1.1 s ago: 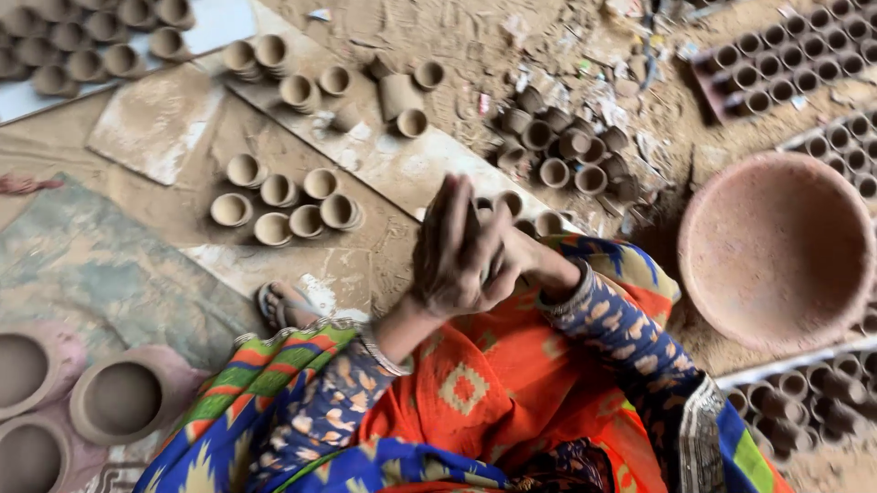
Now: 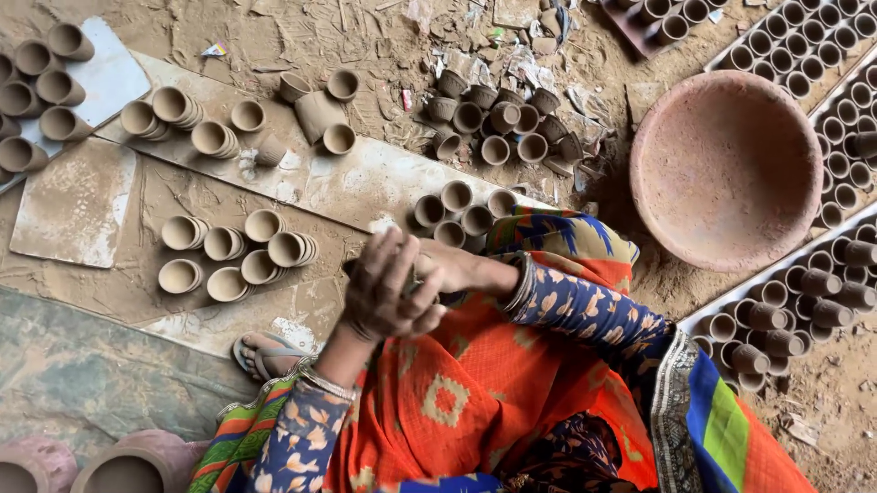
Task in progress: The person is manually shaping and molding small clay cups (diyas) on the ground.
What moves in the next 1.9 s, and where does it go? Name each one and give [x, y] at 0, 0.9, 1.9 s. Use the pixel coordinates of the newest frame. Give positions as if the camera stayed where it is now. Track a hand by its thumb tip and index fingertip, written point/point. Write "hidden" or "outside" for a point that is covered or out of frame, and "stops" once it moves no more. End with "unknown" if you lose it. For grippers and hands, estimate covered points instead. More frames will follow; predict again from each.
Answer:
small round clay cup: [419, 268] [409, 242] [413, 187]
flattened piece of wet clay: [386, 275] [399, 266] [321, 238]
left hand: [445, 308]/[440, 262] [368, 229]/[369, 193] [261, 211]/[308, 173]
right hand: [397, 267]/[380, 278] [395, 237]/[396, 236] [432, 156]/[398, 205]

